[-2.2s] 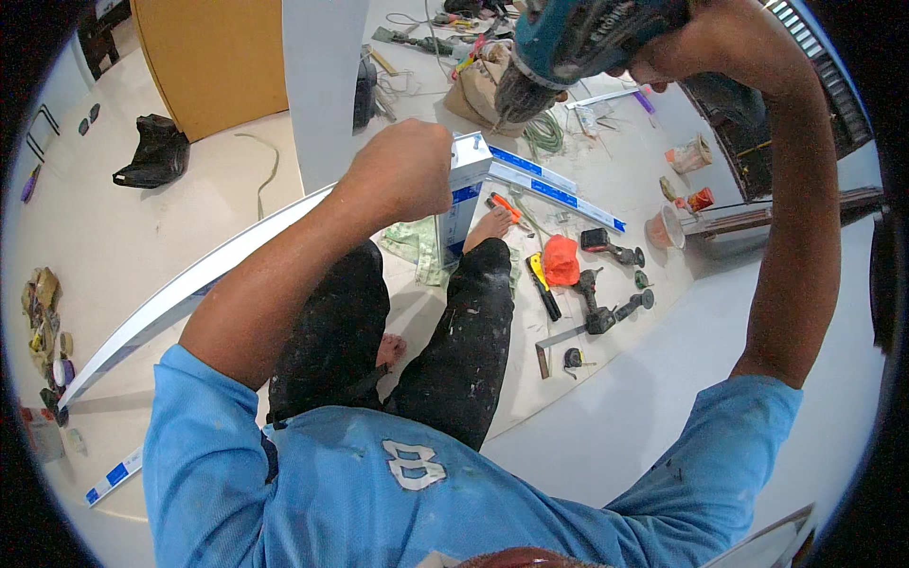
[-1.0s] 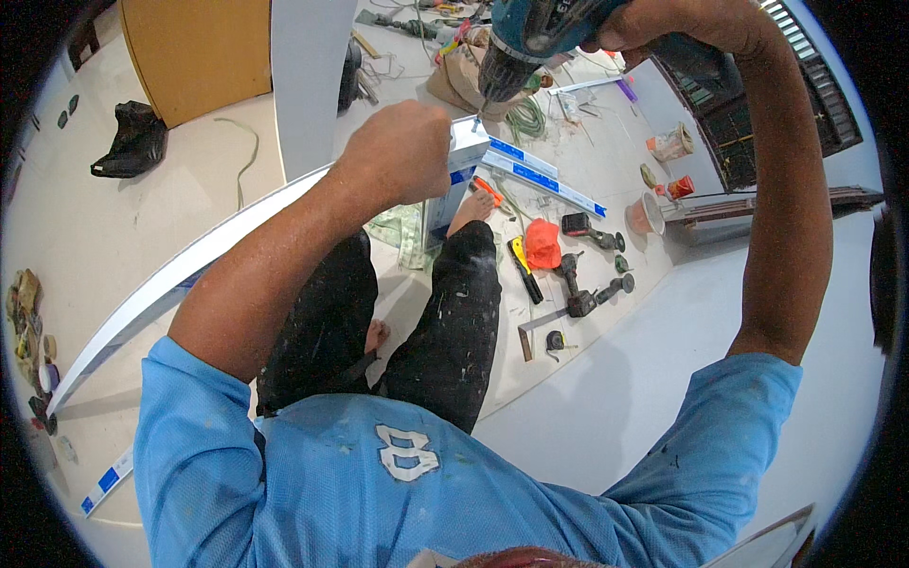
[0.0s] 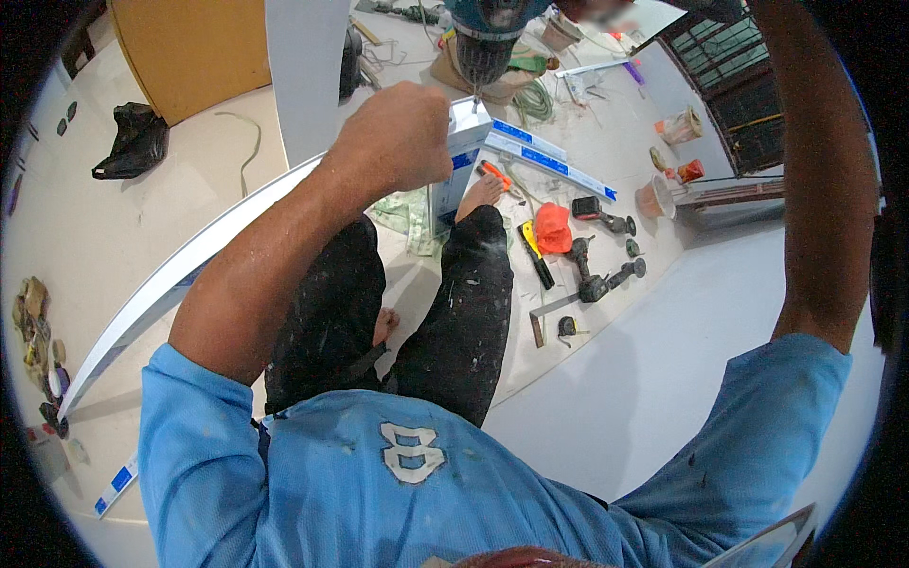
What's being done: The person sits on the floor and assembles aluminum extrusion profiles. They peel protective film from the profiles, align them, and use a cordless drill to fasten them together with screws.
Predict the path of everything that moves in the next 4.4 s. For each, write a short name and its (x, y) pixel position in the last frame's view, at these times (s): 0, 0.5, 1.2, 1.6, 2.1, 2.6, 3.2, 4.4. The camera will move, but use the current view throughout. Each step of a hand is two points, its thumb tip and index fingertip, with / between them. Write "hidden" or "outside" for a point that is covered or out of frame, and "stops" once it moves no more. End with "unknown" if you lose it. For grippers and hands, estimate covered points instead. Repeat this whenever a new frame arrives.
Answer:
teal cordless drill: (494, 17) (495, 41) (490, 37) (494, 36) (512, 167) (516, 202) (496, 242) (560, 237)
L-shaped aluminum profile frame: (466, 131) (465, 130) (462, 128) (463, 129) (453, 139) (424, 147) (417, 148) (432, 138)
left hand: (426, 154)/(421, 142) (424, 147)/(421, 130) (421, 142)/(418, 126) (422, 144)/(418, 129) (426, 152)/(410, 128) (410, 169)/(392, 133) (413, 171)/(391, 135) (418, 167)/(405, 131)
right hand: (598, 25)/outside (616, 27)/outside (612, 41)/outside (614, 26)/outside (611, 39)/outside (515, 222)/(533, 194) (499, 246)/(508, 232) (421, 171)/(479, 129)

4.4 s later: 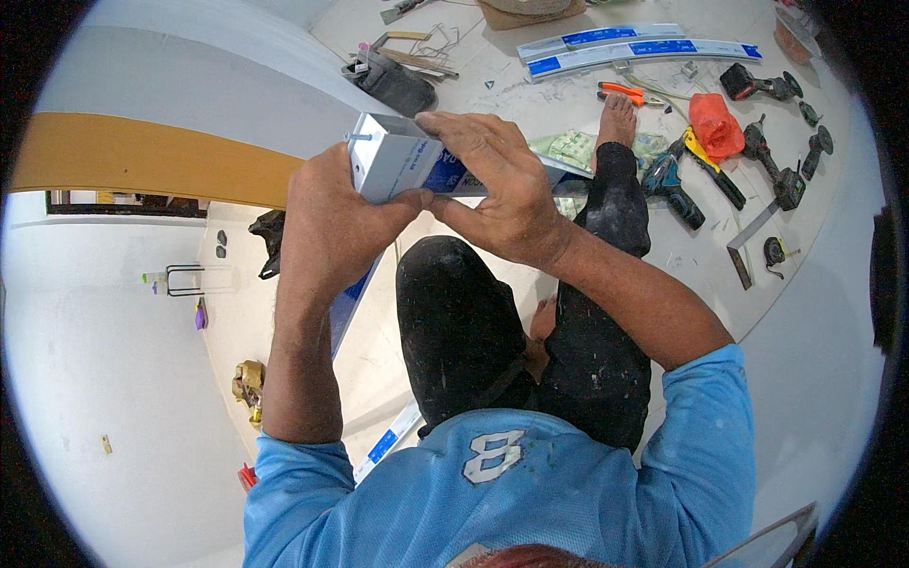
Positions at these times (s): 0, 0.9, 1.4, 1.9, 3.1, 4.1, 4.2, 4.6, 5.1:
teal cordless drill: (668, 180) (668, 180) (660, 173) (667, 168) outside (144, 67) (162, 42) (186, 85) hidden
L-shaped aluminum profile frame: (412, 160) (414, 159) (424, 160) (438, 153) (439, 118) (443, 114) (445, 113) (449, 112) (442, 117)
left hand: (420, 198)/(392, 167) (422, 197)/(393, 169) (417, 200)/(390, 175) (419, 199)/(395, 182) (425, 179)/(416, 158) (426, 169)/(419, 158) (425, 166)/(418, 155) (431, 167)/(424, 152) (423, 172)/(419, 157)
right hand: (432, 197)/(435, 119) (436, 170)/(417, 129) (660, 200)/(670, 184) (664, 189)/(682, 176) unknown

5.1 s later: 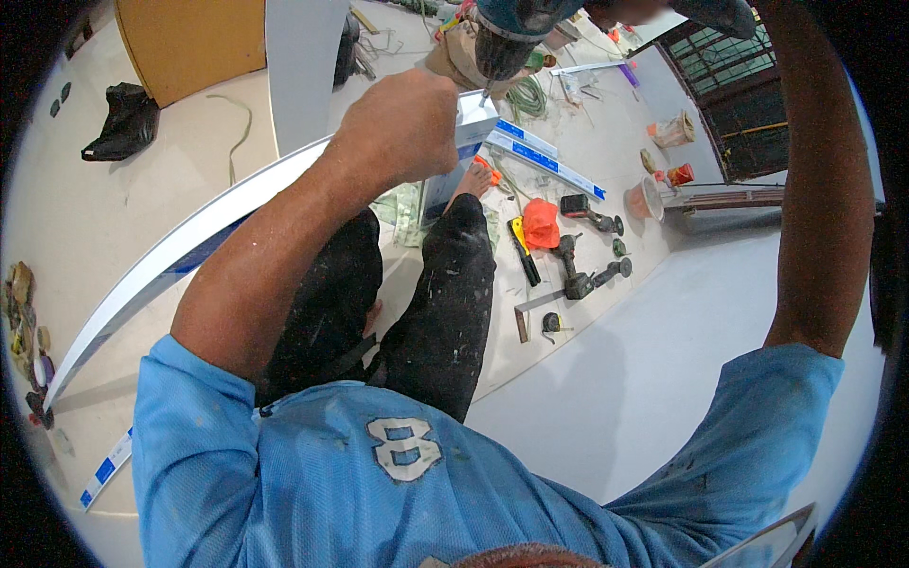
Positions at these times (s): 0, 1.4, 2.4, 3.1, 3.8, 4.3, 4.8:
teal cordless drill: hidden hidden hidden hidden (554, 1) outside (542, 6)

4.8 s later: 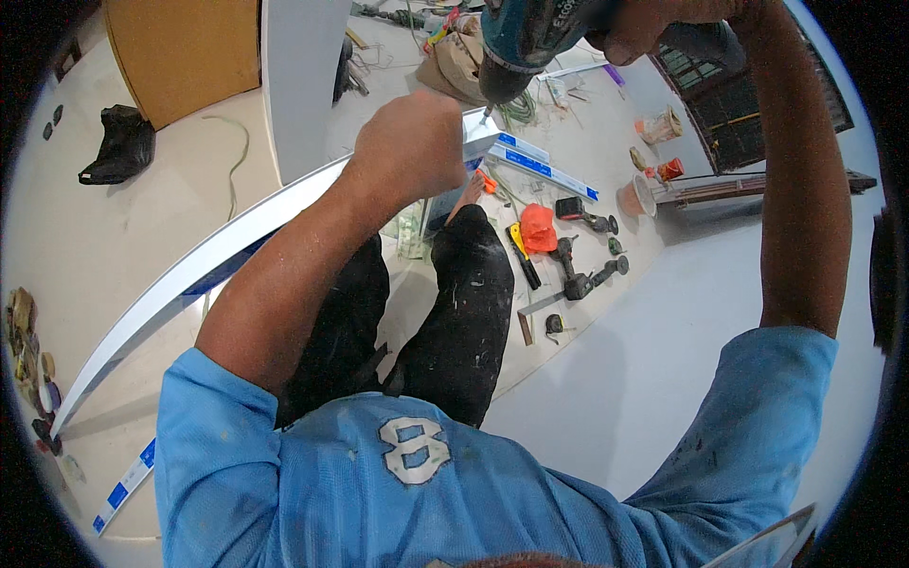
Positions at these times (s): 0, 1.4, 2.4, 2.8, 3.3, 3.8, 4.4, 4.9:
teal cordless drill: (540, 26) (541, 37) (635, 177) (493, 242) stops
L-shaped aluminum profile frame: (477, 139) (477, 130) (431, 143) (432, 156) (417, 155) (433, 142) (446, 143) (447, 141)
left hand: (435, 158)/(429, 145) (435, 157)/(430, 145) (416, 159)/(399, 132) (414, 176)/(405, 138) (414, 183)/(408, 140) (420, 172)/(407, 134) (425, 166)/(408, 137) (426, 167)/(411, 135)
right hand: (626, 76)/(589, 35) (611, 78)/(588, 39) (586, 166)/(615, 124) (479, 253)/(497, 230) (473, 254)/(493, 237) (459, 162)/(453, 127) (454, 164)/(448, 121) (455, 163)/(451, 120)

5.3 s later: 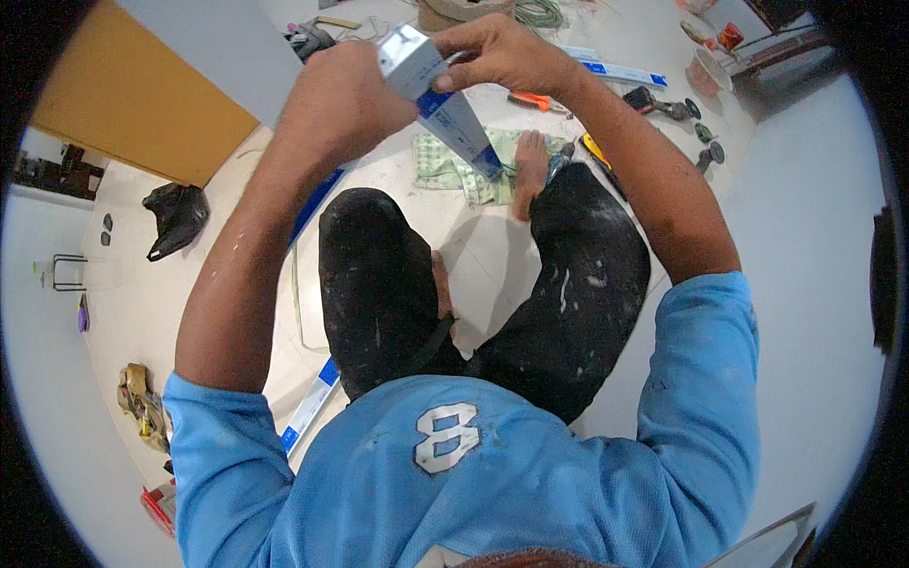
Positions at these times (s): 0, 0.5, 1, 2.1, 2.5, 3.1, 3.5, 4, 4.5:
L-shaped aluminum profile frame: (418, 74) (385, 119) (409, 135) (414, 163) (401, 158) (389, 158) (386, 143) (400, 156) (405, 160)
left hand: (405, 110)/(383, 82) (378, 150)/(356, 116) (391, 180)/(371, 135) (403, 202)/(381, 142) (407, 189)/(384, 132) (381, 190)/(392, 126) (386, 193)/(411, 105) (408, 201)/(435, 122) (411, 209)/(439, 119)
right hand: (440, 94)/(415, 60) (422, 117)/(408, 97) (440, 141)/(401, 83) (438, 133)/(411, 156) (431, 126)/(403, 162) (438, 144)/(400, 169) (420, 127)/(391, 167) (437, 144)/(407, 171) (438, 157)/(406, 176)

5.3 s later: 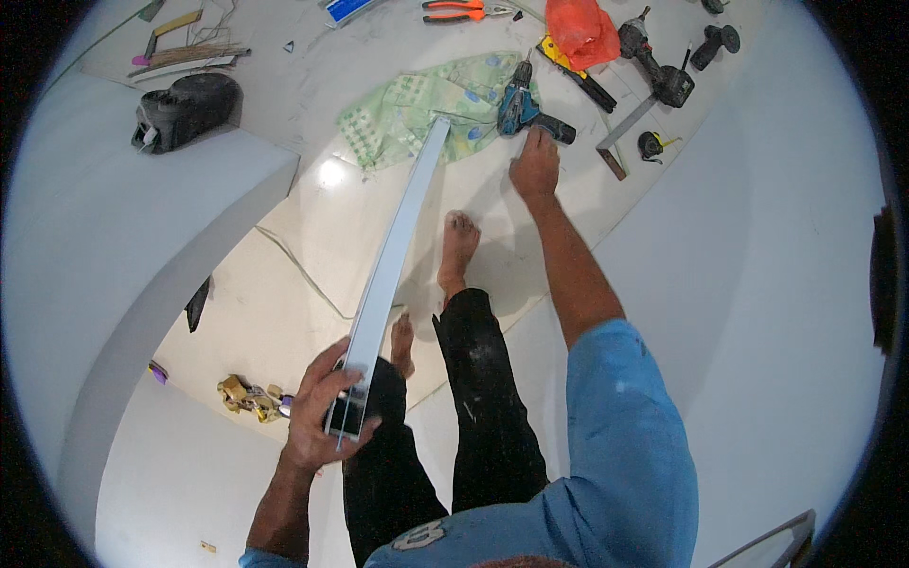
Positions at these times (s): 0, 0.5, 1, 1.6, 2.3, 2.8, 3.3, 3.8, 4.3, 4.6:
teal cordless drill: (523, 111) (524, 111) (542, 208) (384, 553) (374, 548) (381, 540) (361, 542) (365, 541) (366, 539) (357, 540)
L-shaped aluminum profile frame: (352, 386) (353, 402) (369, 378) (379, 367) (378, 377) (383, 374) (376, 384) (388, 360) (385, 372) (392, 366)
left hand: (377, 417)/(361, 373) (382, 429)/(361, 385) (388, 409)/(375, 361) (394, 397)/(385, 357) (390, 394)/(384, 362) (395, 396)/(389, 360) (385, 422)/(372, 351) (350, 355)/(412, 326) (357, 367)/(408, 338) (361, 363)/(413, 337)
right hand: (515, 157)/(535, 130) (536, 120)/(540, 108) (517, 231)/(545, 185) (373, 532)/(415, 509) (364, 516)/(404, 505) (345, 522)/(396, 499) (348, 522)/(394, 505) (343, 527)/(395, 508) (338, 530)/(395, 507) (330, 528)/(396, 506)

